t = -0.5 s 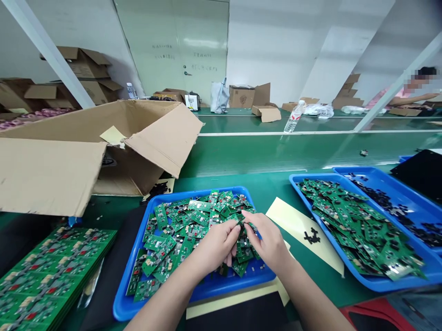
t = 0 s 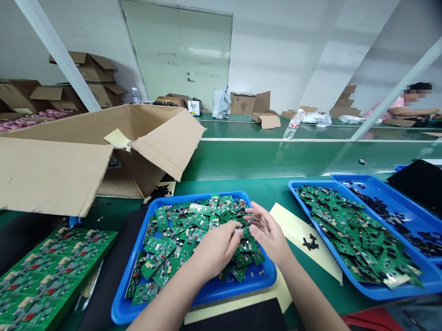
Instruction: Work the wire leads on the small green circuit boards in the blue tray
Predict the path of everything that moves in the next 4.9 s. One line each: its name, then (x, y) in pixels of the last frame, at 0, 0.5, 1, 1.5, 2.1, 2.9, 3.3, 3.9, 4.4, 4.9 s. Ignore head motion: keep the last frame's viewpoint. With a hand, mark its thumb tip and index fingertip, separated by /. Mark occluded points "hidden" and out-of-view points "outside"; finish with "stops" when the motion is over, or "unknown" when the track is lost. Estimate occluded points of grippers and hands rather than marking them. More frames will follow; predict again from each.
left hand: (242, 231)/(246, 235) (244, 236)/(249, 224) (243, 231)/(246, 223) (240, 231)/(241, 216) (246, 233)/(248, 220) (245, 234)/(251, 220) (245, 231)/(250, 218) (248, 236)/(255, 220) (248, 231)/(261, 227) (241, 225)/(249, 231)
right hand: (251, 226)/(249, 207) (252, 230)/(249, 231) (253, 236)/(248, 238) (273, 240)/(254, 218) (251, 241)/(244, 226) (251, 237)/(254, 233) (255, 236)/(255, 241) (254, 231)/(252, 233) (253, 232)/(252, 227) (256, 231)/(256, 219)

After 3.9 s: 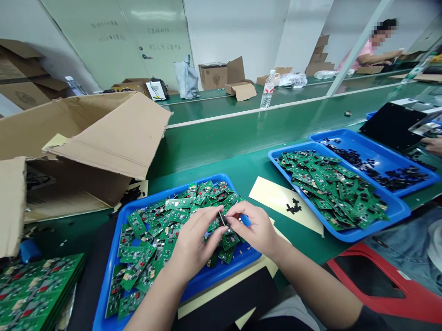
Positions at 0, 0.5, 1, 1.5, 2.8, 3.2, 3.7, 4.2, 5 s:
left hand: (222, 226)/(227, 208) (220, 221)/(236, 212) (212, 217)/(225, 219) (222, 221)/(220, 243) (216, 222)/(229, 209) (218, 227)/(231, 203) (213, 228)/(230, 202) (225, 232)/(227, 215) (232, 237)/(230, 223)
right hand: (228, 219)/(227, 221) (228, 221)/(226, 215) (230, 218)/(226, 207) (236, 212)/(230, 217) (228, 218)/(228, 225) (228, 217)/(227, 228) (223, 230)/(230, 238) (223, 232)/(231, 237) (229, 226)/(231, 233)

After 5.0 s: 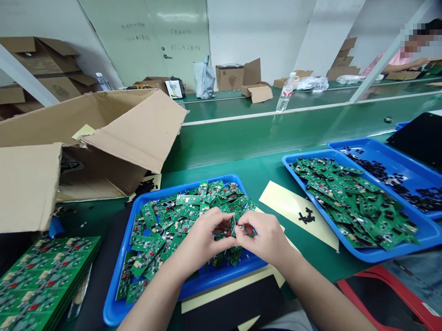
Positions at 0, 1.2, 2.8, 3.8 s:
small green circuit board: (233, 226) (239, 245) hidden hidden
left hand: (242, 238)/(240, 224) (248, 251)/(243, 227) unknown
right hand: (239, 226)/(240, 233) (244, 227)/(235, 224) (303, 220)/(297, 213) outside

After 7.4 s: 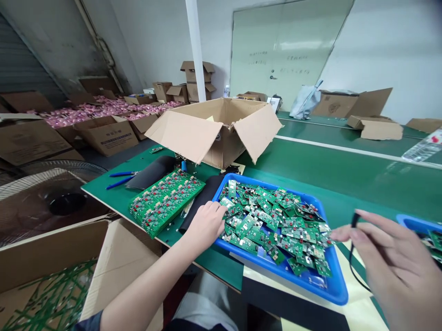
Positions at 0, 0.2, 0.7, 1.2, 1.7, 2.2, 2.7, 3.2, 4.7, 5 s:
small green circuit board: (232, 211) (234, 206) (304, 204) (297, 224) (280, 228) (279, 225) (279, 220) (282, 222) (286, 224) (288, 223)
thin black foam strip: (351, 253) (324, 234) (322, 231) (314, 222) (316, 221) (306, 220) (306, 221) (299, 221) (299, 217) (301, 217)
left hand: (220, 219)/(227, 215) (222, 206)/(226, 207) (299, 206)/(292, 204) (306, 240)/(303, 216) (299, 212)/(299, 211) (290, 212)/(295, 213) (295, 216)/(298, 219) (296, 220)/(296, 225) (298, 215)/(303, 229) (299, 213)/(300, 231)
right hand: (348, 233)/(352, 217) (322, 218)/(319, 204) (327, 217)/(339, 195) (307, 224)/(313, 203) (320, 225)/(317, 207) (311, 228)/(309, 209) (311, 227)/(308, 209) (302, 229)/(296, 208) (305, 228)/(300, 204) (304, 228)/(299, 204)

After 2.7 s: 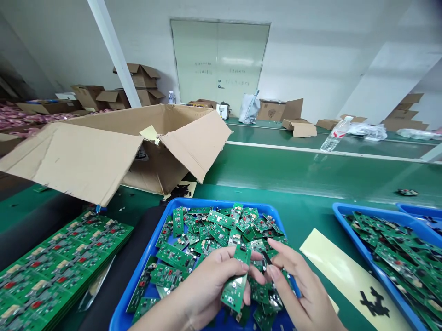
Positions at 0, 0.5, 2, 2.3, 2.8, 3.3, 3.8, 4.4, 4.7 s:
small green circuit board: (236, 278) (241, 280) (244, 284) (247, 281) (253, 276) (258, 288) (257, 270) (261, 263) (255, 256)
thin black foam strip: (268, 264) (260, 269) (259, 265) (261, 265) (265, 264) hidden hidden hidden hidden
left hand: (254, 267)/(259, 265) (256, 270)/(258, 277) (258, 259)/(267, 284) (259, 258)/(263, 290) (260, 258)/(256, 295) (271, 275)/(251, 313) (257, 271)/(269, 281) (253, 270)/(268, 248) (250, 265)/(265, 238)
right hand: (275, 272)/(268, 244) (266, 280)/(254, 250) (269, 278)/(257, 246) (268, 278)/(255, 246) (272, 269)/(262, 240) (269, 284)/(263, 262) (275, 268)/(265, 262) (279, 280)/(269, 280) (297, 309)/(285, 279)

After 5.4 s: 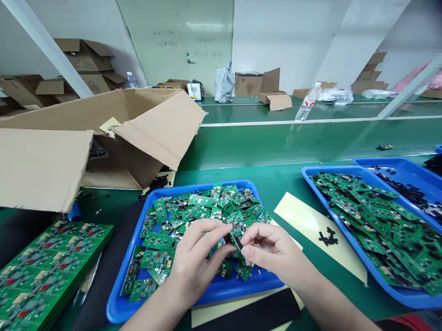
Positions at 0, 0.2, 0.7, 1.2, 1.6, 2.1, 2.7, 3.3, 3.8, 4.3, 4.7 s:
small green circuit board: (234, 241) (234, 242) (236, 250) (223, 260) (213, 245) (205, 232) (185, 234) (164, 243) (196, 254) (201, 256) (198, 258)
thin black foam strip: (238, 243) (238, 243) (242, 251) (231, 261) (222, 247) (214, 239) (207, 234) (200, 260) (205, 259) (212, 269) (224, 289)
small green circuit board: hidden hidden hidden hidden (236, 325) (224, 305) hidden hidden hidden hidden hidden
left hand: (229, 243)/(236, 229) (234, 246)/(236, 230) (225, 248)/(237, 243) (209, 255)/(215, 253) (204, 243)/(204, 245) (199, 235)/(195, 229) (190, 236)/(180, 229) (174, 242)/(146, 234) (193, 254)/(190, 246) (191, 247)/(193, 247) (189, 250)/(192, 248)
right hand: (241, 251)/(240, 250) (240, 248)/(241, 248) (253, 261)/(251, 270) (244, 276)/(240, 289) (231, 254)/(227, 254) (221, 252)/(226, 219) (219, 276)/(216, 277) (249, 244)/(245, 250) (209, 266)/(199, 264) (216, 280)/(218, 286) (206, 279)/(224, 282)

